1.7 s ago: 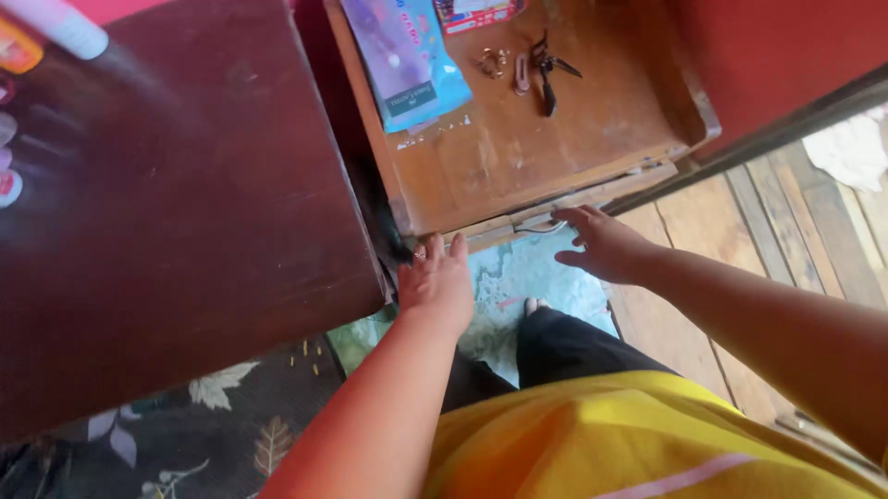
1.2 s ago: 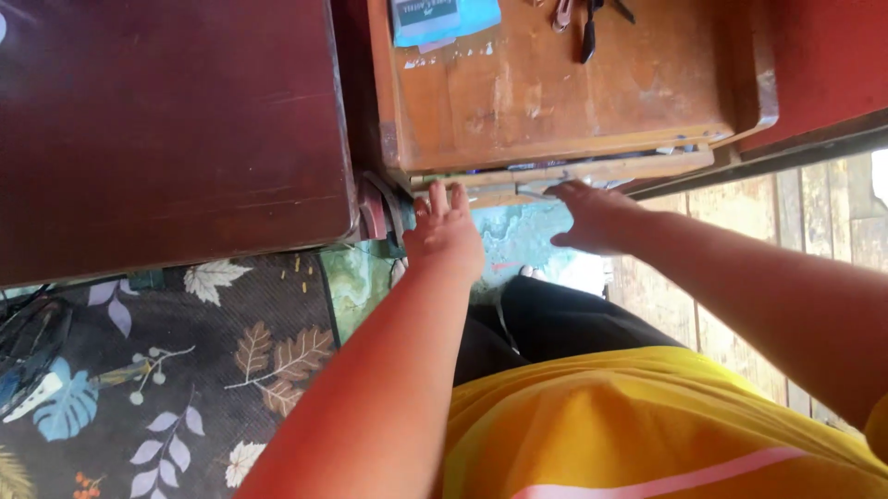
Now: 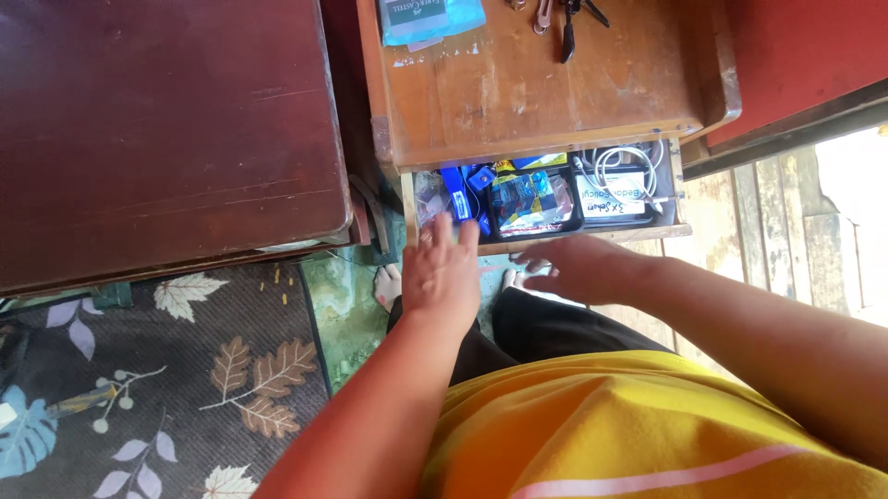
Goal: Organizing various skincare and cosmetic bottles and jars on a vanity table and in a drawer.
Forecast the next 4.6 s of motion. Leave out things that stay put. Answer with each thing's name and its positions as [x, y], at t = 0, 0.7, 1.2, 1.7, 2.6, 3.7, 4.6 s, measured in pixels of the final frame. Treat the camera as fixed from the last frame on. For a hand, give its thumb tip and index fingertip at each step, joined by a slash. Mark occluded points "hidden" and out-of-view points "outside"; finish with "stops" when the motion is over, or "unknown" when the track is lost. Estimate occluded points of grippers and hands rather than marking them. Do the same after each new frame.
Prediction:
black eyelash curler: [572, 21] [572, 21] [586, 32] [625, 69] [489, 203] [520, 118] [544, 79]
left hand: [462, 263]/[464, 234] [459, 243]/[462, 217] [466, 277]/[468, 273] [464, 262]/[473, 250] [479, 226]/[456, 184] [504, 212]/[496, 148] [432, 268]/[428, 232]
right hand: [526, 285]/[519, 259] [502, 212]/[492, 172] [569, 82]/[577, 41] [627, 83]/[627, 76] [495, 218]/[481, 201] [530, 157]/[520, 133] [596, 111]/[587, 94]

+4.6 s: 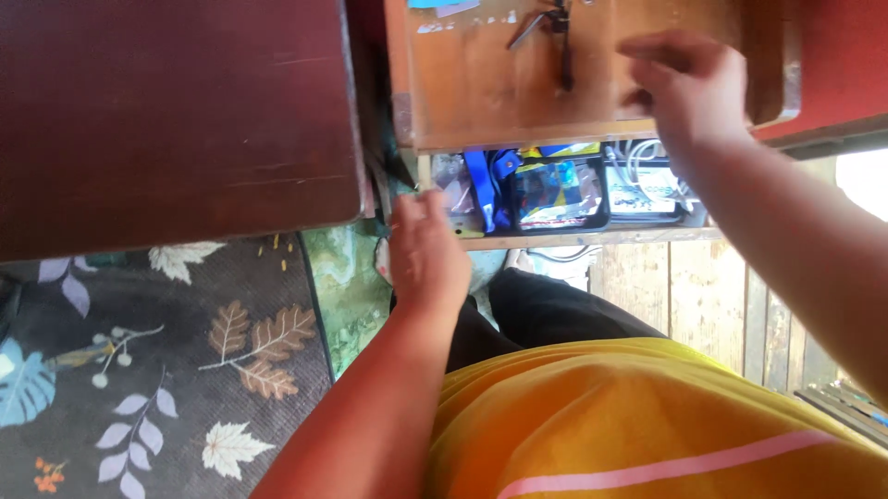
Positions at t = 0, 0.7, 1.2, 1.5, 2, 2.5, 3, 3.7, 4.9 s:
wooden drawer: [566, 197] [576, 170] [578, 203] [580, 216] [574, 235] [578, 242] stops
blue booklet: hidden [633, 169] [633, 169] [633, 169] [633, 169] [608, 219] [573, 214] [576, 249] [579, 232]
left hand: [438, 238]/[436, 199] [433, 202]/[423, 197] [441, 255]/[429, 249] [443, 286]/[429, 279] [445, 314]/[424, 296] [447, 313]/[422, 293] [448, 313]/[425, 290] [444, 312]/[420, 284] [515, 284]/[508, 222]
right hand: [632, 73]/[623, 52] [696, 194]/[701, 179] [695, 245]/[698, 240] [695, 273]/[698, 266] [690, 303]/[699, 284] [611, 211]/[622, 177] [585, 213]/[586, 201] [584, 263]/[595, 216] [631, 253]/[646, 195]

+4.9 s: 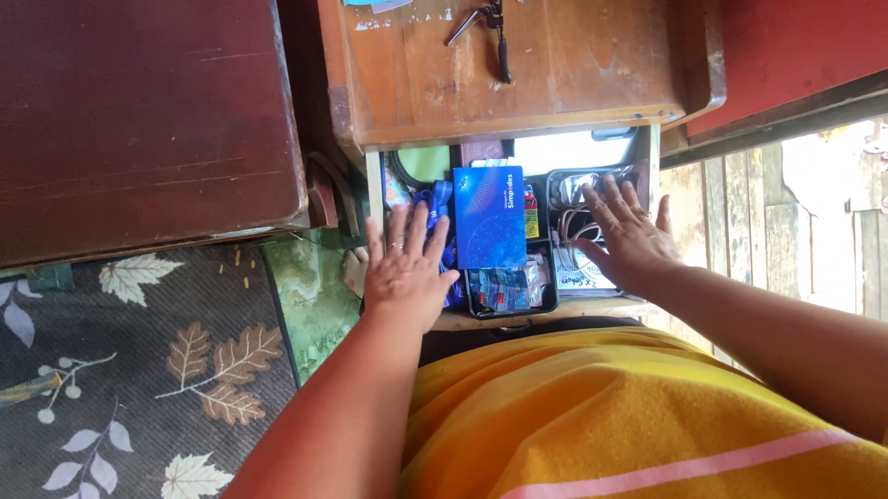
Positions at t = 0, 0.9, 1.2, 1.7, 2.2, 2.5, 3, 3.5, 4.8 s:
wooden drawer: [513, 229] [513, 229] [513, 229] [513, 229] [520, 237] [520, 232] [518, 241] [522, 226] [508, 177]
coiled white cable: [609, 244] [609, 244] [609, 244] [609, 244] [609, 244] [609, 244] [609, 244] [609, 244] [586, 144]
left hand: [456, 276]/[447, 215] [447, 251]/[428, 210] [452, 223]/[432, 171] [407, 277]/[379, 226] [408, 285]/[376, 278] [398, 287]/[384, 280] [383, 281]/[376, 282] [393, 253]/[389, 263] [397, 212]/[355, 213]
right hand: [573, 244]/[585, 188] [574, 206]/[596, 161] [573, 202]/[593, 152] [661, 226]/[695, 208] [637, 258]/[645, 272] [638, 291]/[641, 301] [636, 294]/[637, 303] [651, 244]/[654, 262] [573, 191]/[592, 131]

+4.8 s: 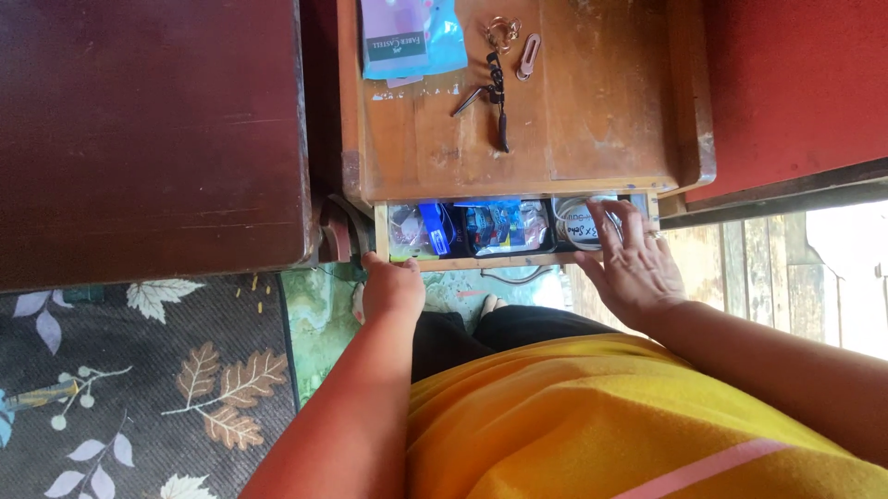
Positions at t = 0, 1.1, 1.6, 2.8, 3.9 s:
wooden drawer: [516, 231] [515, 239] [520, 217] [551, 215] [551, 215]
left hand: [410, 260]/[371, 258] [448, 246]/[445, 251] [457, 238]/[459, 235] [431, 323]/[430, 324] [152, 344]/[170, 341]
right hand: [576, 254]/[596, 198] [615, 263]/[631, 238] [676, 164]/[643, 206] [586, 222]/[574, 232] [248, 207]/[262, 159]

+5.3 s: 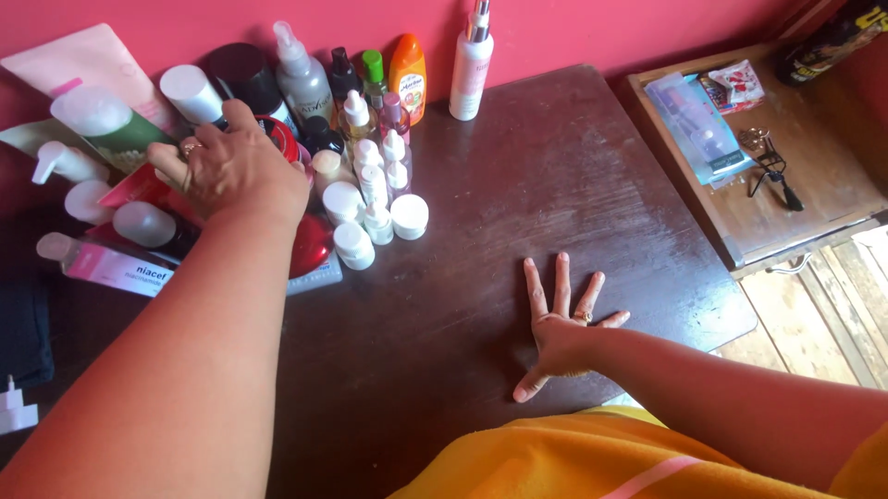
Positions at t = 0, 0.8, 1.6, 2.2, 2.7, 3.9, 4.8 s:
red Gatsby jar: [275, 141] [245, 292] [216, 302] [213, 293] stops
white box with red oval compact: [311, 252] [311, 252] [311, 252] [311, 252] [311, 252] [294, 260] [296, 290]
left hand: [296, 177]/[236, 122] [280, 306]/[199, 296] [245, 313]/[176, 302] [258, 336]/[185, 295] [314, 382]/[253, 333] [263, 308]/[223, 281] [275, 341]/[255, 307]
right hand: [519, 399]/[533, 253] [514, 403]/[536, 263] [517, 403]/[539, 262] [520, 406]/[542, 265] [528, 411]/[533, 271] [321, 316]/[336, 270] [323, 320]/[336, 287]

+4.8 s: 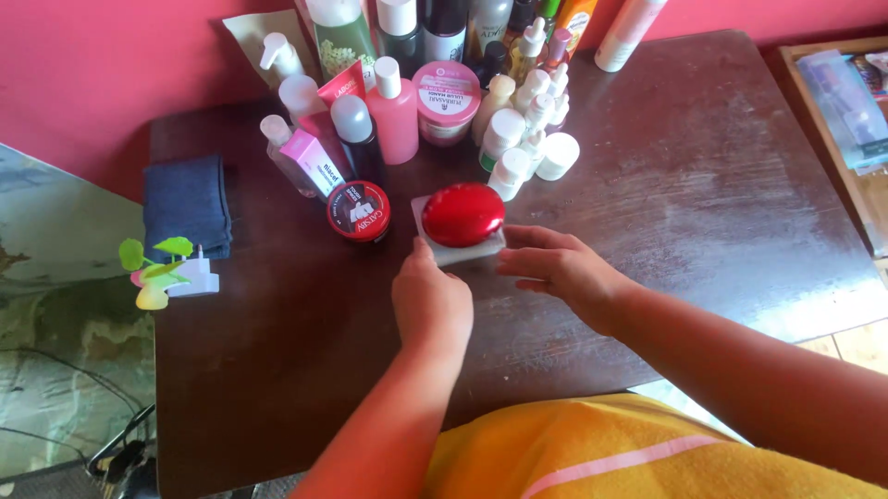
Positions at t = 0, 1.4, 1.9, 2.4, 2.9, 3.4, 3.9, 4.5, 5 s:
red Gatsby jar: [359, 212] [359, 212] [359, 212] [359, 212] [359, 212] [359, 212] [359, 212] [394, 184] [381, 180]
white box with red oval compact: [462, 225] [656, 99] [658, 101] [612, 57] [625, 41] [631, 41] [645, 45] stops
pale pink spray bottle: [627, 32] [627, 32] [640, 38] [658, 34] [664, 31] [673, 34] [711, 2] stops
left hand: [438, 268]/[417, 235] [682, 128]/[632, 118] [688, 118]/[618, 115] [637, 78]/[582, 74] [642, 43]/[619, 48] [659, 33]/[603, 52] [677, 175]/[638, 169] [420, 188]/[352, 183] [417, 193]/[342, 182]
right hand: [509, 251]/[501, 228] [720, 98]/[701, 94] [677, 11]/[662, 6] outside outside [709, 8]/[693, 3] [700, 146]/[700, 97] [634, 240]/[612, 204] [580, 297]/[568, 270]

